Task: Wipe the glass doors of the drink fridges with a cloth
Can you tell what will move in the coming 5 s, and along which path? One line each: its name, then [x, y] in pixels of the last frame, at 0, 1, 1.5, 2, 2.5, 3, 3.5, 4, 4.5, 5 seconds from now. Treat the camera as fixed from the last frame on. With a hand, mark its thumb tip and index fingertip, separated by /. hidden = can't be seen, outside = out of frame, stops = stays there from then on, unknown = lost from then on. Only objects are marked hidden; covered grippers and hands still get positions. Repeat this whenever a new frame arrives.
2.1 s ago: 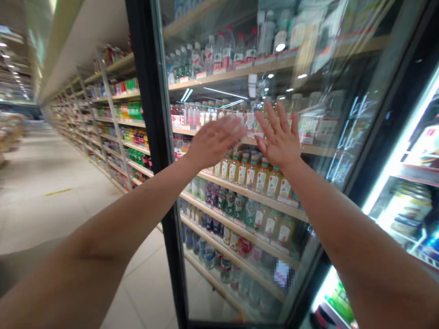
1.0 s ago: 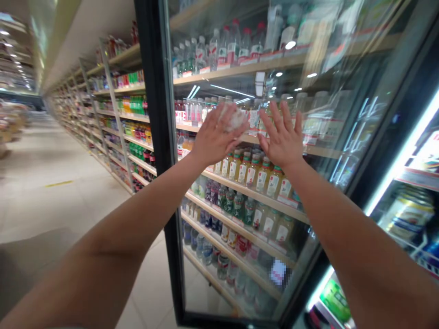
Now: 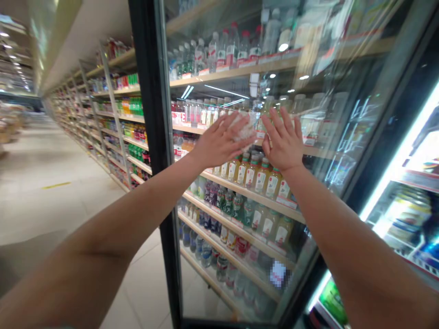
white cloth: [243, 131] [245, 139] [238, 123] [229, 109] [250, 150] [234, 96] [266, 121] [269, 115] [286, 80] [283, 62]
left hand: [241, 147]/[255, 131] [242, 150]/[256, 130] [242, 149]/[257, 133] [239, 136]/[249, 118] [243, 156]/[259, 146] [246, 129]/[256, 110] [254, 98]/[262, 71] [248, 97]/[253, 54] stops
right hand: [265, 137]/[261, 116] [267, 137]/[264, 112] [269, 138]/[264, 115] [270, 137]/[264, 115] [270, 138]/[264, 116] [270, 135]/[275, 106] [266, 137]/[270, 116] [269, 125]/[268, 105] [282, 101]/[276, 79] [282, 83]/[282, 58]

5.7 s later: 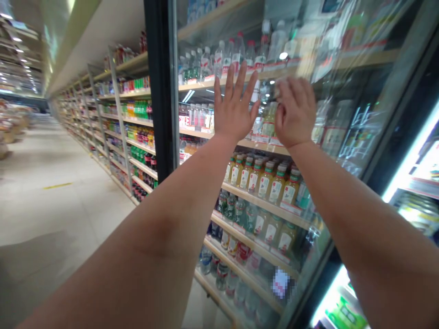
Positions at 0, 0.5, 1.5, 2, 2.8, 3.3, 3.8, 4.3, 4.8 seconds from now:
white cloth: [281, 90] [293, 89] [285, 95] [267, 108] [273, 84] [274, 86] [268, 92] [284, 92] [283, 88]
left hand: [257, 103]/[263, 64] [258, 103]/[261, 71] [259, 104]/[264, 68] [255, 96]/[258, 73] [253, 95]/[258, 63] [254, 95]/[257, 62] [252, 96]/[256, 62] [255, 96]/[260, 62] [256, 100]/[260, 60]
right hand: [283, 104]/[282, 82] [288, 107]/[286, 83] [281, 116]/[277, 92] [267, 128]/[258, 107] [274, 96]/[264, 76] [272, 100]/[264, 80] [271, 108]/[261, 87] [277, 113]/[270, 88] [285, 103]/[279, 78]

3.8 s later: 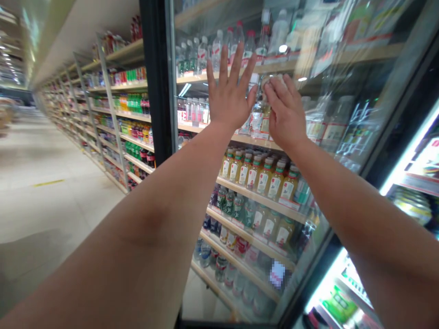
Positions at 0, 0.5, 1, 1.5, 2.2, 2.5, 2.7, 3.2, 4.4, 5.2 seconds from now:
white cloth: [270, 87] [287, 86] [285, 83] [280, 76] [275, 82] [276, 72] [277, 44] [281, 68] [279, 54] [279, 59]
left hand: [255, 90]/[259, 54] [258, 90]/[263, 55] [258, 94]/[264, 52] [259, 99]/[262, 53] [256, 89]/[264, 52] [257, 90]/[267, 50] [260, 94]/[266, 51] [256, 89]/[263, 53] stops
right hand: [273, 104]/[263, 81] [279, 109]/[273, 83] [288, 99]/[282, 72] [283, 93]/[273, 66] [279, 97]/[266, 72] [275, 89]/[265, 64] [277, 70]/[271, 43] [283, 91]/[269, 65] [279, 78]/[266, 47] [281, 82]/[269, 53]

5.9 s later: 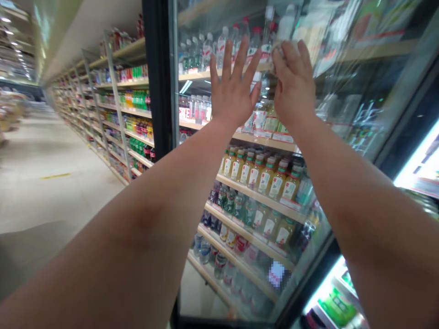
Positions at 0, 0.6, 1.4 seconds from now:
white cloth: [278, 55] [286, 25] [303, 51]
right hand: [283, 78]/[269, 48] [289, 51]/[285, 23] [305, 72]/[295, 46]

